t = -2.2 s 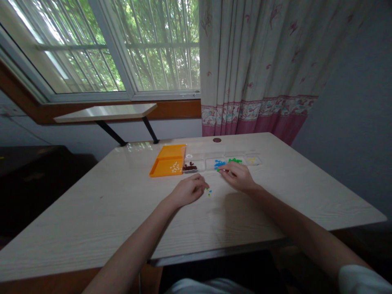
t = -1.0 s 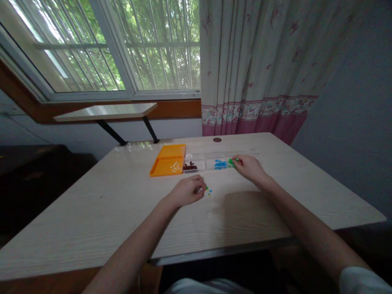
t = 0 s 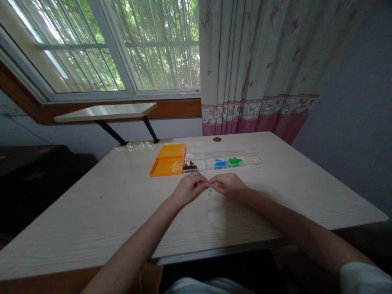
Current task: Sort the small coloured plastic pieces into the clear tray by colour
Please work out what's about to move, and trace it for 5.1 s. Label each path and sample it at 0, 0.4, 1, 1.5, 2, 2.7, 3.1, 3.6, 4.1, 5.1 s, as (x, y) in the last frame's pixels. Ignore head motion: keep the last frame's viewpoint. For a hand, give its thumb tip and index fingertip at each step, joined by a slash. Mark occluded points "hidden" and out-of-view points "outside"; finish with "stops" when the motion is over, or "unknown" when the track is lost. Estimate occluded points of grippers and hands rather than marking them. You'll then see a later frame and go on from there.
small white plastic piece: (209, 183) (210, 182) (209, 182) (204, 176) (199, 170) (174, 165) hidden hidden hidden hidden
left hand: (208, 184)/(208, 185) (209, 185)/(208, 184) (208, 184)/(208, 184) (203, 178)/(204, 177) (197, 173)/(198, 171) (173, 164)/(171, 167) (191, 170)/(190, 173) (209, 188)/(208, 187) stops
right hand: (211, 186)/(211, 185) (212, 185)/(211, 184) (212, 185)/(211, 183) (213, 186)/(211, 185) (213, 197)/(210, 196) (215, 198)/(211, 200) (214, 198)/(212, 199) (212, 187)/(210, 185) stops

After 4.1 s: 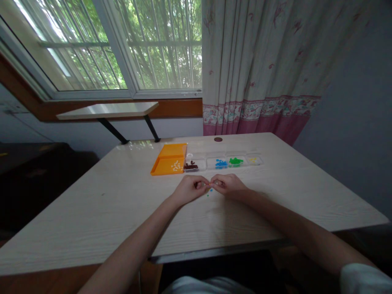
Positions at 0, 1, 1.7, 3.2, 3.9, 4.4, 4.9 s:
small green plastic piece: (208, 195) (208, 195) (208, 195) hidden (209, 180) stops
small yellow plastic piece: (210, 184) (210, 183) (212, 180) (253, 154) hidden hidden hidden
right hand: (212, 186)/(211, 185) (213, 186)/(211, 184) (214, 182)/(212, 181) (255, 155)/(254, 155) (212, 181)/(211, 180) stops

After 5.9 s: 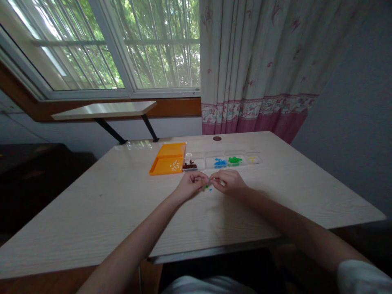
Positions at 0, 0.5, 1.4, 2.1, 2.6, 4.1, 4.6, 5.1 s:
small green plastic piece: (210, 179) (221, 168) (235, 157) hidden hidden hidden hidden hidden
small green plastic piece: (207, 186) (207, 186) (207, 186) (207, 181) (208, 180) (233, 158) hidden hidden
left hand: (211, 181)/(208, 183) (204, 185)/(208, 185) (202, 186)/(205, 186) (203, 181)/(206, 181) (205, 181)/(206, 180) (203, 187)/(206, 188) (210, 178)/(209, 178) (210, 180)/(208, 180)
right hand: (212, 182)/(210, 180) (224, 169)/(222, 168) (238, 158)/(237, 158) (210, 184)/(208, 181) (210, 183)/(209, 180) (236, 160)/(234, 157) (211, 178)/(212, 178) (212, 179)/(210, 178)

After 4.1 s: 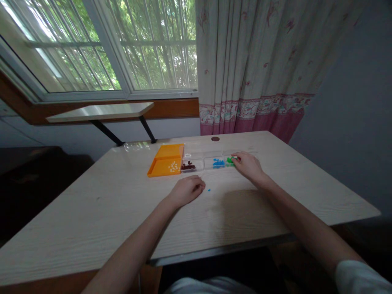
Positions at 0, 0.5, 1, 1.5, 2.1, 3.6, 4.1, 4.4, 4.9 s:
small blue plastic piece: (209, 190) (209, 190) (209, 190) (209, 190) (209, 190) hidden (210, 184) (210, 182) (226, 160)
left hand: (202, 188)/(205, 189) (209, 178)/(208, 179) (209, 180)/(207, 180) (211, 182)/(206, 181) (206, 189)/(210, 189) (209, 192)/(212, 193) (208, 186)/(209, 185) (207, 184)/(208, 183) (202, 185)/(204, 185)
right hand: (234, 160)/(232, 157) (210, 179)/(210, 178) (210, 180)/(209, 179) (211, 181)/(209, 180) (222, 166)/(220, 165) (220, 178)/(217, 179) (214, 186)/(210, 184) (213, 183)/(211, 182) (228, 161)/(226, 159)

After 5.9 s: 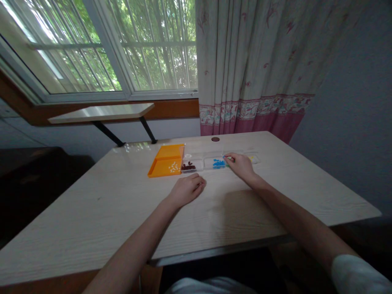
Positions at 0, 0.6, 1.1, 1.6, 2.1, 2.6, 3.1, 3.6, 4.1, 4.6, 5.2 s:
orange hinged plastic case: (167, 161) (167, 161) (167, 160) (166, 160) (162, 160) (161, 160) (157, 169) (161, 168) (162, 166) stops
left hand: (203, 185)/(204, 186) (186, 174)/(186, 176) (151, 157)/(149, 161) (159, 155)/(157, 156) (153, 155)/(151, 153) (150, 157)/(148, 155) (134, 159)/(139, 158) (149, 180)/(151, 177) (152, 177)/(154, 175) (174, 175)/(178, 170) (173, 175)/(178, 167)
right hand: (226, 158)/(226, 157) (219, 171)/(216, 171) (188, 178)/(185, 179) (178, 173)/(175, 173) (171, 164)/(170, 165) (171, 143)/(173, 142) (170, 164)/(170, 161) (173, 173)/(172, 173) (179, 164)/(176, 162) (197, 150)/(197, 150) (197, 165)/(194, 161)

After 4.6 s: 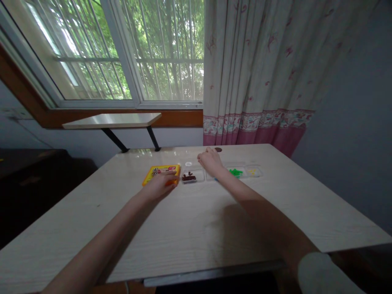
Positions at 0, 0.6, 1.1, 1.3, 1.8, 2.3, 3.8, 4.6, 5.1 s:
left hand: (177, 185)/(181, 180) (175, 184)/(180, 176) (181, 184)/(184, 176) (181, 184)/(183, 177) (182, 184)/(183, 178) (184, 177)/(184, 171) (203, 184)/(208, 179) stops
right hand: (200, 160)/(200, 160) (199, 176)/(197, 171) (199, 182)/(197, 176) (199, 183)/(196, 176) (200, 184)/(196, 177) (211, 168)/(209, 162) (222, 183)/(219, 178) stops

